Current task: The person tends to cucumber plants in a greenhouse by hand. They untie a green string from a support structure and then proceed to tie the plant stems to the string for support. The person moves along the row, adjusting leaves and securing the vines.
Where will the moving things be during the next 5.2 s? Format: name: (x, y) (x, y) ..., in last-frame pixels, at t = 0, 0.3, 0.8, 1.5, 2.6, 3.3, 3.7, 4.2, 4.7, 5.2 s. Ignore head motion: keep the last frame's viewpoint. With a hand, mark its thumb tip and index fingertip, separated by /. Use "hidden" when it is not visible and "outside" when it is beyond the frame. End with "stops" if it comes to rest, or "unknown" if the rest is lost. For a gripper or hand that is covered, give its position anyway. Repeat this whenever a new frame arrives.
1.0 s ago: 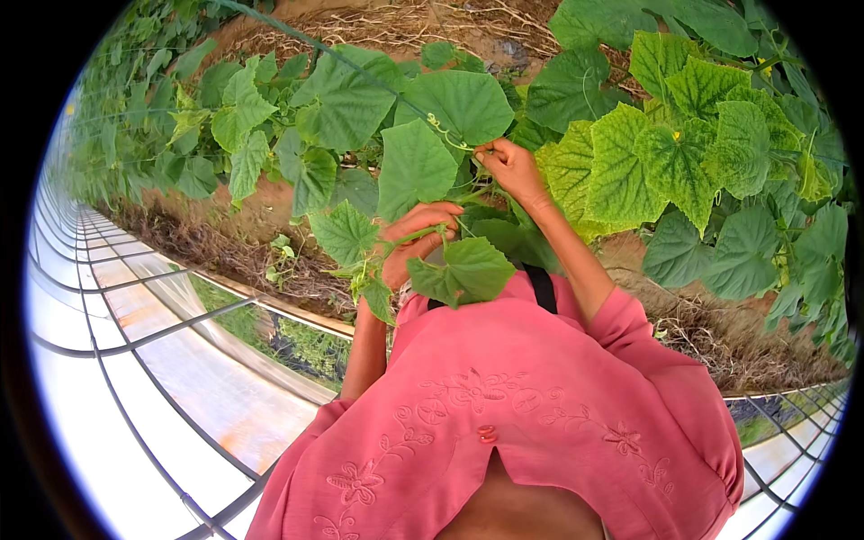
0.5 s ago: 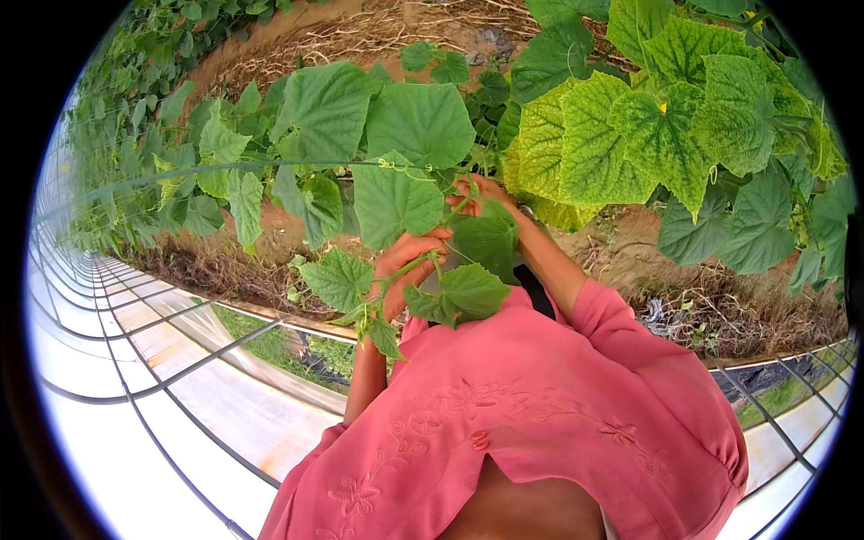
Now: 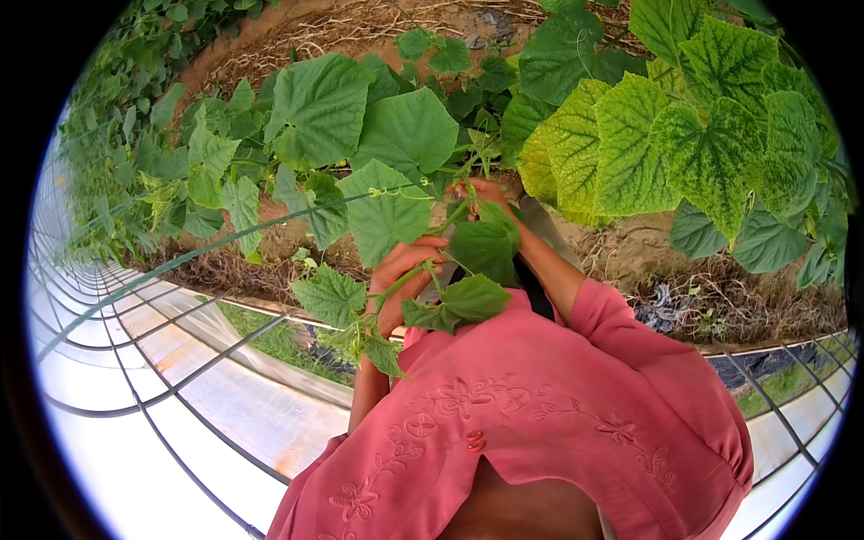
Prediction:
green support string: (304, 212) (306, 227) (329, 286) (350, 318) (374, 352) (384, 311) (431, 341) (454, 332) (473, 337) (465, 333)
leafy cucumber vine: (443, 236) (427, 220) (445, 215) (452, 217) (454, 215) (427, 190) (439, 215) (438, 224) (446, 216) (449, 223)
left hand: (438, 272)/(440, 259) (401, 275)/(407, 260) (414, 278)/(417, 265) (413, 280)/(416, 265) (406, 290)/(408, 279) (351, 298)/(349, 296) (353, 332)/(349, 329) (340, 330)/(337, 331) (346, 324)/(342, 322) (348, 343)/(341, 330)
right hand: (462, 188)/(453, 189) (496, 157)/(492, 152) (494, 172)/(484, 161) (506, 172)/(502, 168) (478, 170)/(475, 172) (497, 139)/(492, 128) (499, 155)/(492, 150) (495, 148)/(490, 142) (544, 148)/(547, 141) (523, 163)/(525, 155)

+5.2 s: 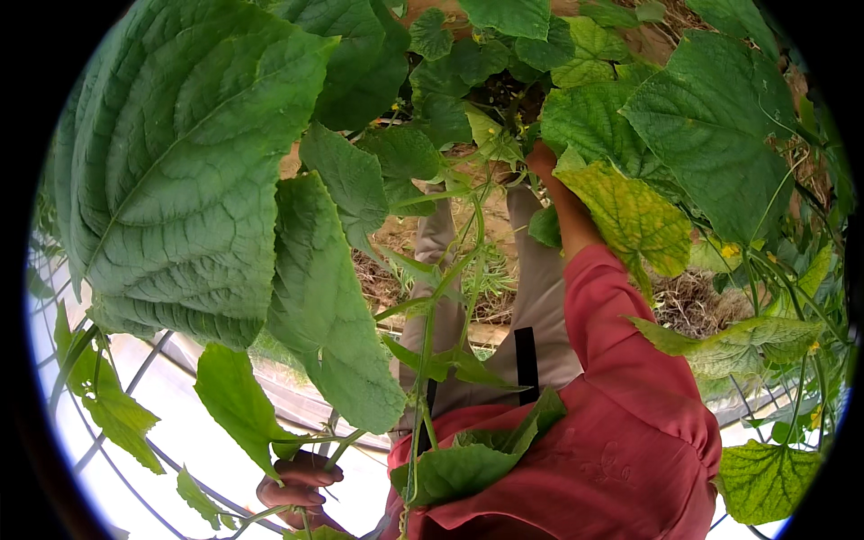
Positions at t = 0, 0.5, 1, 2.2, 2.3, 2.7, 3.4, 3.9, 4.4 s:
green support string: (427, 351) (426, 360) (413, 363) (412, 378) (404, 390) (404, 399) (375, 338) (380, 361) (360, 364)
leafy cucumber vine: (437, 297) (441, 287) (454, 273) (460, 277) (465, 280) (467, 281) (438, 242) (448, 258) (443, 248)
left hand: (330, 506)/(317, 493) (296, 467)/(284, 451) (271, 436)/(258, 421) (252, 423)/(244, 421) (252, 420)/(244, 420) (252, 417)/(246, 421) (264, 448)/(258, 448) (267, 445)/(276, 452) (252, 447)/(261, 452)
right hand: (525, 149)/(528, 137) (514, 130)/(511, 114) (511, 123)/(509, 131) (533, 148)/(529, 137) (538, 162)/(538, 155) (553, 166)/(553, 159) (523, 133)/(516, 121) (500, 109)/(497, 104) (522, 115)/(519, 117)

